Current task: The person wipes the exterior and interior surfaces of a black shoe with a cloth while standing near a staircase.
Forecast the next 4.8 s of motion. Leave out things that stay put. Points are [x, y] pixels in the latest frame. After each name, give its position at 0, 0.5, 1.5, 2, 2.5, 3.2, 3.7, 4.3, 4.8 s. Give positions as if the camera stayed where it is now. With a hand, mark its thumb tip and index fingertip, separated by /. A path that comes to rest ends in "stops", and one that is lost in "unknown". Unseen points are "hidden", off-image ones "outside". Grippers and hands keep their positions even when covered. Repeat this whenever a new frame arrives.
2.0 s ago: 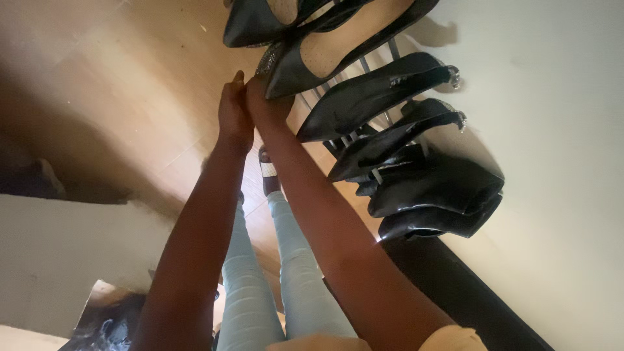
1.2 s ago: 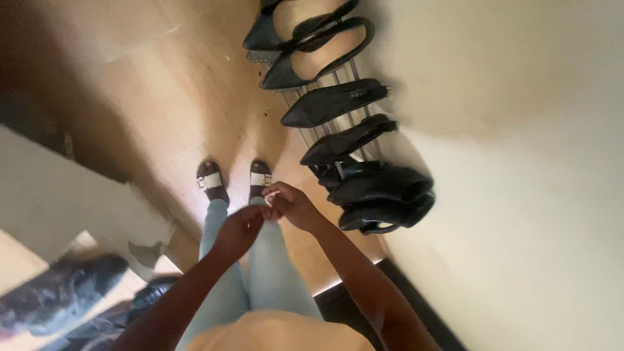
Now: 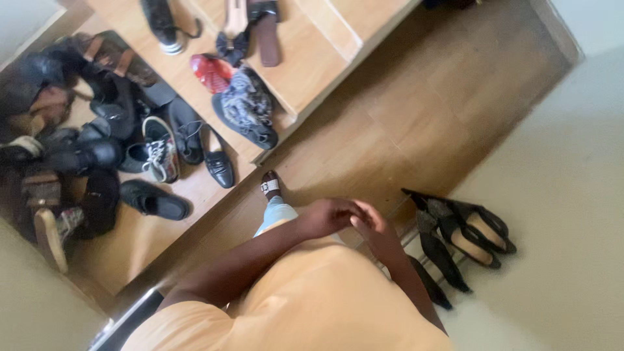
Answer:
blue-grey patterned cloth: [247, 102] [247, 102] [247, 102] [243, 82] [248, 84] [253, 93] [252, 91] [262, 90] [235, 47]
black pointed slingback shoe with bow: [234, 29] [234, 29] [234, 29] [234, 29] [234, 29] [234, 29] [237, 19] [226, 86] [201, 85]
left hand: [353, 222]/[359, 216] [284, 134]/[288, 127] [243, 85]/[246, 86] [243, 104]/[246, 104] [238, 87]/[209, 75] [246, 80]/[230, 78] [231, 88]/[221, 85] [220, 73]/[235, 90] [160, 82]/[200, 80]
right hand: [353, 217]/[352, 203] [311, 127]/[309, 122] [266, 86]/[263, 86] [221, 50]/[221, 53] [261, 50]/[255, 67] [247, 53]/[240, 47] [248, 46]/[241, 42] [248, 90]/[234, 94] [208, 22]/[199, 6]

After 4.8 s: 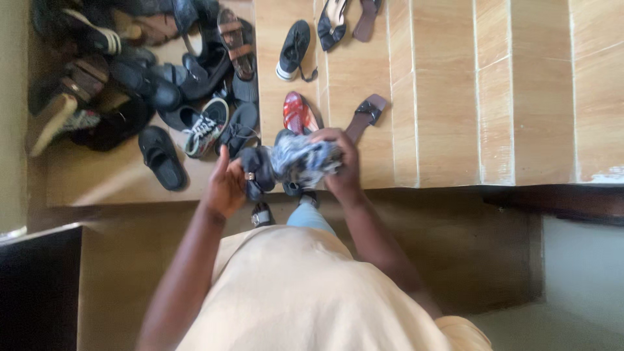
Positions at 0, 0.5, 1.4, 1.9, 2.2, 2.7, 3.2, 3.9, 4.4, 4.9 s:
blue-grey patterned cloth: [305, 159] [340, 175] [375, 170] [303, 164] [331, 123] [275, 181] [272, 202] [338, 176] [348, 190] [345, 194]
black pointed slingback shoe with bow: [258, 171] [257, 175] [263, 206] [251, 205] [257, 203] [246, 187] [254, 211] [267, 211] [277, 212] [271, 210]
left hand: [229, 149]/[261, 169] [190, 173]/[246, 163] [316, 218]/[315, 178] [310, 215]/[310, 187] [310, 212]/[305, 161] [303, 208]/[304, 167] [311, 228]/[315, 198] [313, 233]/[323, 198] [315, 240]/[331, 209] [313, 239]/[333, 208]
right hand: [311, 156]/[314, 144] [365, 147]/[371, 131] [401, 144]/[413, 131] [304, 179]/[324, 159] [327, 144]/[331, 117] [307, 185]/[293, 165] [305, 211]/[288, 191] [347, 190]/[344, 171] [352, 205]/[353, 190] [344, 216]/[347, 198]

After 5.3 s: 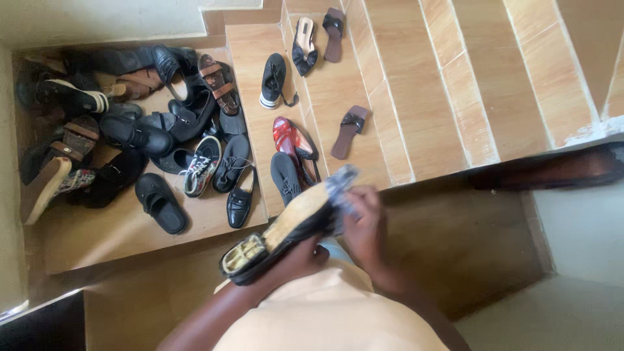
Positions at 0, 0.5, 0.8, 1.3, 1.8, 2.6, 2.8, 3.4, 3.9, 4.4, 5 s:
blue-grey patterned cloth: [340, 190] [325, 183] [358, 171] [385, 162] [398, 145] [400, 166] [386, 173] [386, 192] [410, 182] [382, 197] [391, 206]
black pointed slingback shoe with bow: [281, 231] [282, 226] [300, 221] [326, 209] [341, 188] [329, 188] [334, 186] [340, 171] [355, 168] [353, 162] [332, 185]
left hand: [320, 251]/[326, 218] [328, 244]/[333, 211] [348, 237]/[345, 211] [369, 233]/[368, 191] [355, 228]/[364, 191] [361, 227]/[361, 191] [364, 226]/[366, 185] [351, 227]/[357, 170] [352, 211]/[352, 165] [343, 204]/[346, 162] [346, 175]/[339, 171]
right hand: [343, 209]/[340, 197] [341, 211]/[330, 197] [369, 196]/[357, 179] [403, 171]/[392, 159] [404, 180]/[399, 157] [392, 187]/[397, 169] [386, 199]/[385, 183] [390, 202]/[383, 186] [406, 182]/[410, 171] [385, 203]/[381, 190] [390, 221]/[386, 206]

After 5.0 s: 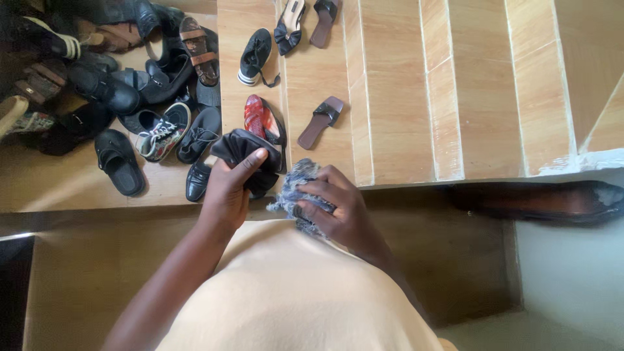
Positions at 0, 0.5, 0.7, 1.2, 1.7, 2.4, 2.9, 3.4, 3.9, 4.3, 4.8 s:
blue-grey patterned cloth: [303, 193] [308, 191] [314, 189] [334, 177] [310, 165] [354, 170] [294, 179] [280, 182] [290, 171] [339, 173] [297, 198]
black pointed slingback shoe with bow: [249, 161] [261, 169] [270, 163] [272, 159] [245, 160] [246, 169] [259, 188] [256, 181] [257, 179] [260, 169] [277, 143]
left hand: [263, 153]/[261, 149] [251, 149]/[262, 155] [260, 168]/[271, 160] [281, 186]/[281, 173] [285, 187]/[285, 168] [292, 197]/[291, 186] [290, 212]/[292, 196] [296, 200]/[298, 180] [296, 197]/[302, 181] [283, 197]/[286, 178] [279, 169]/[276, 146]
right hand: [299, 209]/[298, 192] [302, 205]/[304, 190] [308, 199]/[313, 185] [330, 183]/[340, 172] [313, 189]/[301, 168] [358, 165]/[371, 150] [293, 208]/[291, 194] [280, 200]/[273, 188] [287, 192]/[283, 178] [350, 141]/[359, 122] [300, 181]/[311, 169]

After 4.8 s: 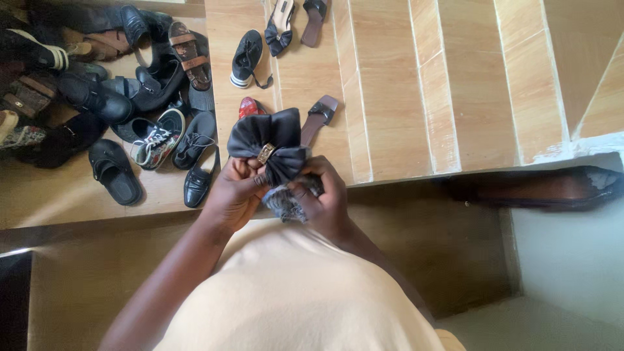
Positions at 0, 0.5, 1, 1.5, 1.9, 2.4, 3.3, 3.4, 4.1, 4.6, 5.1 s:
blue-grey patterned cloth: [291, 200] [307, 144] [330, 124] [344, 103] [273, 194] [339, 149] [331, 186] [333, 183] [317, 168] [314, 162] [317, 152]
black pointed slingback shoe with bow: [268, 146] [273, 132] [283, 132] [296, 149] [269, 120] [308, 121] [298, 125] [302, 123] [289, 129] [282, 148] [268, 180]
left hand: [271, 172]/[267, 149] [271, 158]/[270, 144] [277, 148]/[277, 143] [282, 163]/[285, 144] [241, 118]/[271, 107] [281, 129]/[287, 137] [306, 152]/[300, 127] [307, 155]/[302, 130] [275, 185]/[290, 136] [297, 188]/[301, 149] [310, 217]/[310, 200]
right hand: [293, 183]/[303, 170] [299, 166]/[300, 146] [307, 150]/[321, 141] [321, 119]/[336, 112] [282, 176]/[296, 157] [315, 163]/[334, 157] [337, 169]/[348, 163] [348, 171]/[358, 158] [311, 178]/[311, 159] [303, 178]/[307, 159] [303, 167]/[307, 153]

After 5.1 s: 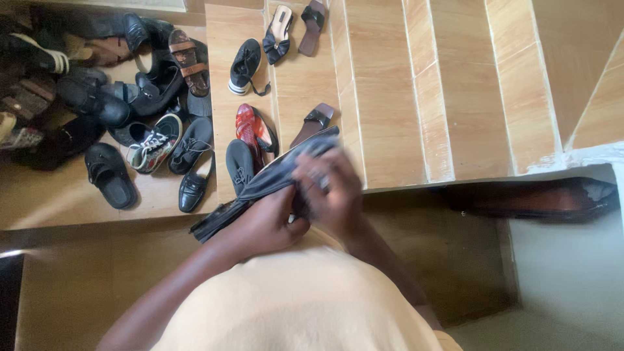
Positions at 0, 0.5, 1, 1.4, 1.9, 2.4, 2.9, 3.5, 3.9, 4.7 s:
blue-grey patterned cloth: [314, 156] [318, 165] [287, 175] [306, 153] [333, 151] [323, 153] [317, 153] [318, 152] [336, 182] [305, 201]
black pointed slingback shoe with bow: [265, 183] [260, 186] [263, 176] [256, 184] [257, 189] [254, 186] [250, 188] [252, 185] [268, 173] [293, 152]
left hand: [307, 222]/[307, 204] [307, 223]/[311, 209] [305, 223]/[306, 221] [300, 208]/[308, 195] [293, 209]/[307, 187] [290, 205]/[305, 190] [291, 207]/[302, 195] [294, 206]/[303, 181] [295, 209]/[303, 178] [255, 152]/[287, 156]
right hand: [300, 171]/[304, 157] [307, 169]/[309, 158] [284, 204]/[279, 191] [293, 170]/[295, 158] [324, 138]/[333, 126] [317, 155]/[314, 143] [309, 161]/[303, 151] [311, 158]/[306, 149] [356, 146]/[356, 137] [321, 176]/[321, 169]

